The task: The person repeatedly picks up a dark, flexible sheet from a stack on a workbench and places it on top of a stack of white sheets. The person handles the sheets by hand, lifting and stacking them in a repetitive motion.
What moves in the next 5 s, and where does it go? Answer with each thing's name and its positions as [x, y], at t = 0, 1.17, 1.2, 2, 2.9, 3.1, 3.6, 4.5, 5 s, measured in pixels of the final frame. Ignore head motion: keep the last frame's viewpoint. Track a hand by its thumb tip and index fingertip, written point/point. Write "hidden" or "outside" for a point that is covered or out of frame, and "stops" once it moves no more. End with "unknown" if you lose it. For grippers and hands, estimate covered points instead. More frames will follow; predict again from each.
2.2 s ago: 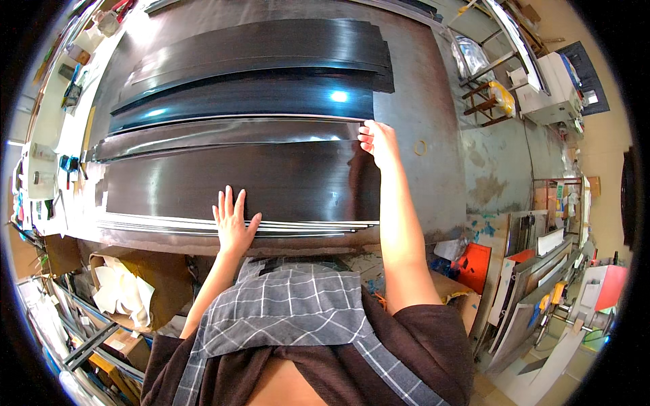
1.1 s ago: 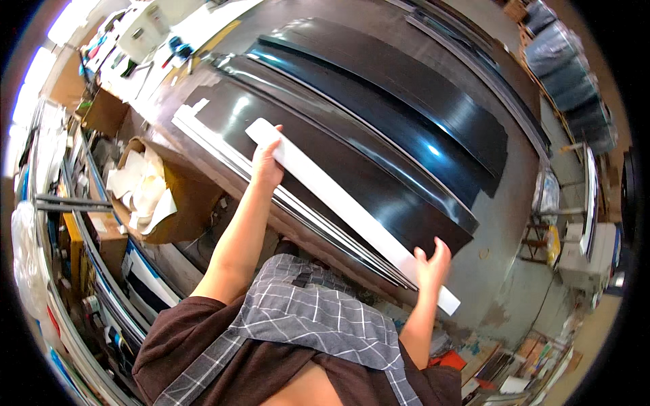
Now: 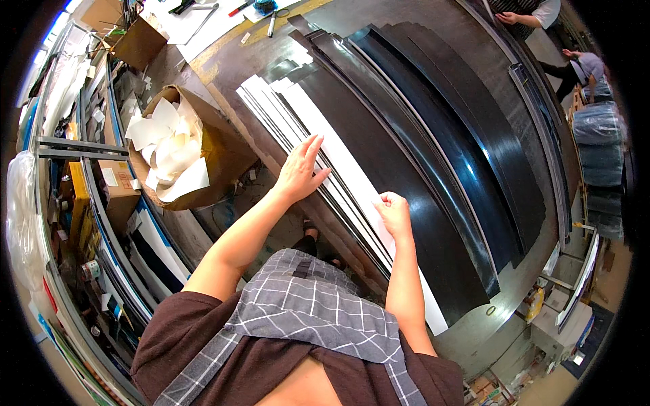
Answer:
narrow strip, white on one side and glossy dark on the other: [355, 181] [355, 181] [356, 183] [366, 205] [393, 233] [400, 244] [399, 251] [381, 228] [381, 228]
wide dark flexible sheet: [482, 112] [482, 112] [482, 112] [482, 112] hidden hidden hidden [498, 150] [540, 173]
left hand: [327, 169]/[320, 136] [302, 119]/[295, 106] [302, 119]/[296, 106] [299, 116]/[286, 98] [405, 257]/[396, 250] [404, 254]/[393, 246] [403, 250]/[391, 243] [402, 230]/[393, 230] [465, 231]/[460, 230]
right hand: [374, 201]/[376, 203] [375, 203]/[376, 201] [375, 204]/[376, 202] [416, 276]/[422, 282] [422, 291]/[424, 291] [440, 313]/[441, 315] [439, 312]/[442, 315] [529, 245]/[522, 243] [552, 258]/[547, 259]

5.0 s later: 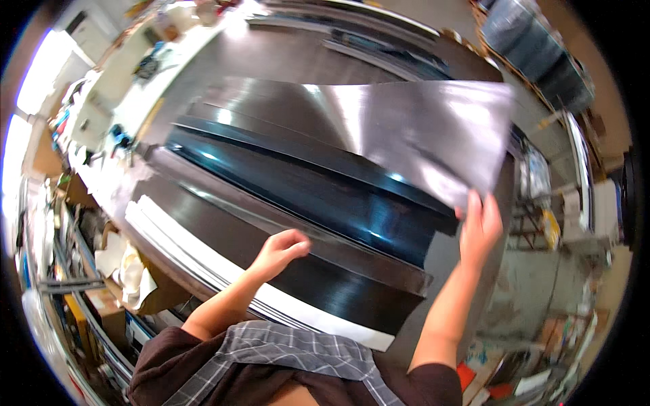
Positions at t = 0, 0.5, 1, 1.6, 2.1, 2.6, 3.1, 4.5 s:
narrow strip, white on one side and glossy dark on the other: [279, 223] [279, 223] [279, 223] [283, 221] [266, 234] [268, 273] [237, 245] [220, 245]
wide dark flexible sheet: [350, 120] [304, 210] [278, 252] [282, 223] stops
left hand: [304, 243]/[307, 244] [205, 202]/[214, 196] [237, 266]/[217, 245] unknown
right hand: [474, 195]/[471, 200] [455, 323]/[451, 319] [397, 331]/[403, 339] [415, 259]/[411, 256] [372, 321]/[376, 312] [415, 335]/[430, 323] [262, 262]/[266, 262] [252, 261]/[255, 261]

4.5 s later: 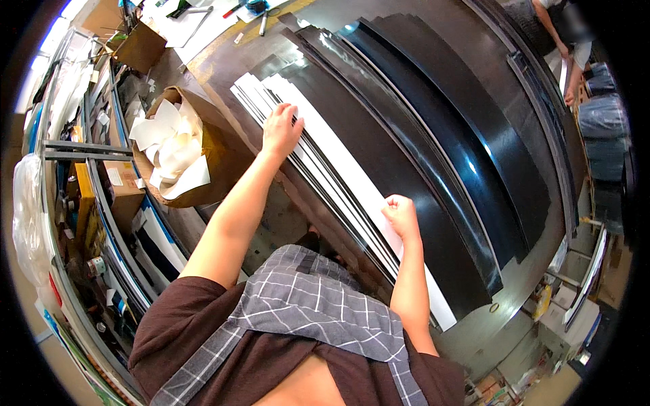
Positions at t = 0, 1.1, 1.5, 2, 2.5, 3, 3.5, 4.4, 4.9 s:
narrow strip, white on one side and glossy dark on the other: [350, 175] [380, 220] [388, 228] [397, 246] [389, 238] [379, 233] [379, 233] hidden hidden
wide dark flexible sheet: [485, 107] [485, 107] [485, 107] [485, 107] [485, 107] [485, 107] [501, 143] [384, 202] [371, 186]
left hand: [302, 121]/[294, 108] [343, 156]/[342, 149] [403, 259]/[394, 248] [403, 257]/[391, 246] [397, 254]/[387, 246] [390, 254]/[385, 249] [441, 226]/[435, 228] [358, 197]/[357, 171] [400, 255]/[413, 236]
right hand: [382, 207]/[383, 208] [426, 290]/[431, 295] [432, 299]/[435, 300] [441, 315]/[445, 317] [510, 276]/[505, 273] [538, 235]/[528, 230] [560, 239]/[559, 241] [465, 299]/[463, 304] [488, 263]/[487, 259]

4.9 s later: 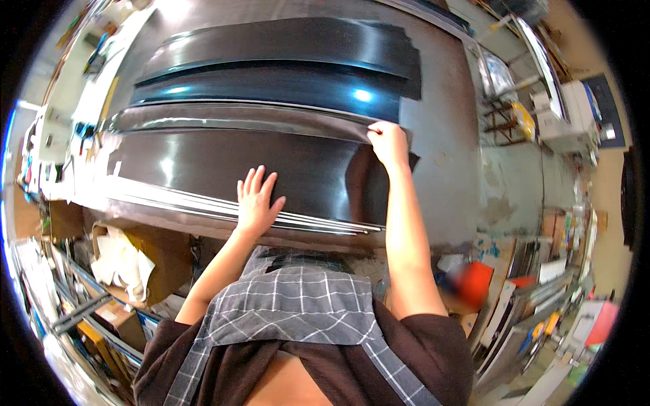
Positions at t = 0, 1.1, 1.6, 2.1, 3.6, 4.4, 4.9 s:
narrow strip, white on one side and glossy dark on the other: [249, 117] [215, 174] [196, 178] [194, 179] [220, 184] [241, 189] [259, 192]
wide dark flexible sheet: [249, 171] [252, 151] stops
left hand: [279, 200]/[271, 175] [152, 168]/[155, 162] [164, 185]/[147, 174] [158, 183]/[143, 174] [146, 178]/[134, 174] [255, 184]/[239, 186] [254, 184]/[234, 186]
right hand: [368, 128]/[366, 127] [227, 178]/[231, 175] [207, 179]/[212, 176] [206, 178]/[210, 176] [304, 196]/[315, 197] [307, 199]/[316, 198] [387, 210]/[396, 211]

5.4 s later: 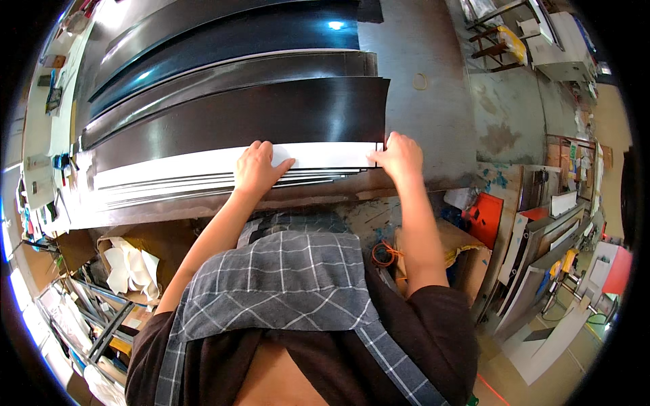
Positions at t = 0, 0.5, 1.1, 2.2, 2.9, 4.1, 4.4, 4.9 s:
narrow strip, white on one side and glossy dark on the other: [232, 160] [224, 162] [205, 164] hidden hidden hidden hidden hidden
narrow strip, white on one side and glossy dark on the other: [225, 74] [225, 74] [225, 74] [225, 74] [220, 85] [212, 80] [232, 124] [243, 134]
wide dark flexible sheet: [147, 28] [147, 28] outside [226, 134] [202, 130] stops
left hand: [289, 160]/[267, 162] [283, 167]/[270, 166] [257, 142]/[253, 141] [145, 165]/[147, 161] [230, 163]/[209, 143] [233, 157]/[210, 141] [162, 144]/[184, 122] [139, 150]/[133, 140]
right hand: [373, 153]/[386, 147] [387, 149]/[403, 133] outside [380, 122]/[390, 135] [354, 54]/[352, 57] [345, 82]/[339, 70] [388, 145]/[385, 128] [256, 128]/[262, 110]

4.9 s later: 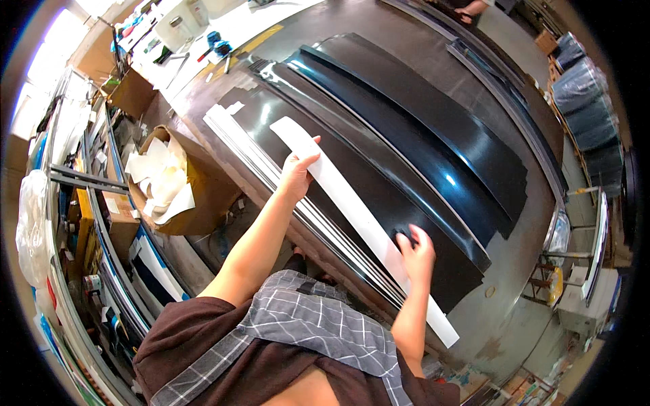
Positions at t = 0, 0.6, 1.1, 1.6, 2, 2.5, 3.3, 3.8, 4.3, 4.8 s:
narrow strip, white on one side and glossy dark on the other: [350, 205] [321, 170] [310, 173] [311, 172] [311, 178] [330, 198] [342, 211] [359, 233] [360, 233] [338, 228]
left hand: [317, 154]/[316, 138] [274, 157]/[270, 142] [271, 153]/[262, 135] [269, 150]/[261, 134] [258, 135]/[253, 128] [260, 135]/[250, 125] [347, 214]/[343, 210] [378, 245]/[363, 233] [374, 243]/[358, 232] [368, 242]/[355, 236]
right hand: [401, 240]/[412, 231] [347, 199]/[350, 199] [325, 191]/[330, 193] [326, 191]/[328, 192] [325, 191]/[328, 191] [393, 265]/[402, 271] [389, 260]/[397, 266] [435, 307]/[437, 311] [432, 306]/[436, 311] [501, 253]/[494, 255]

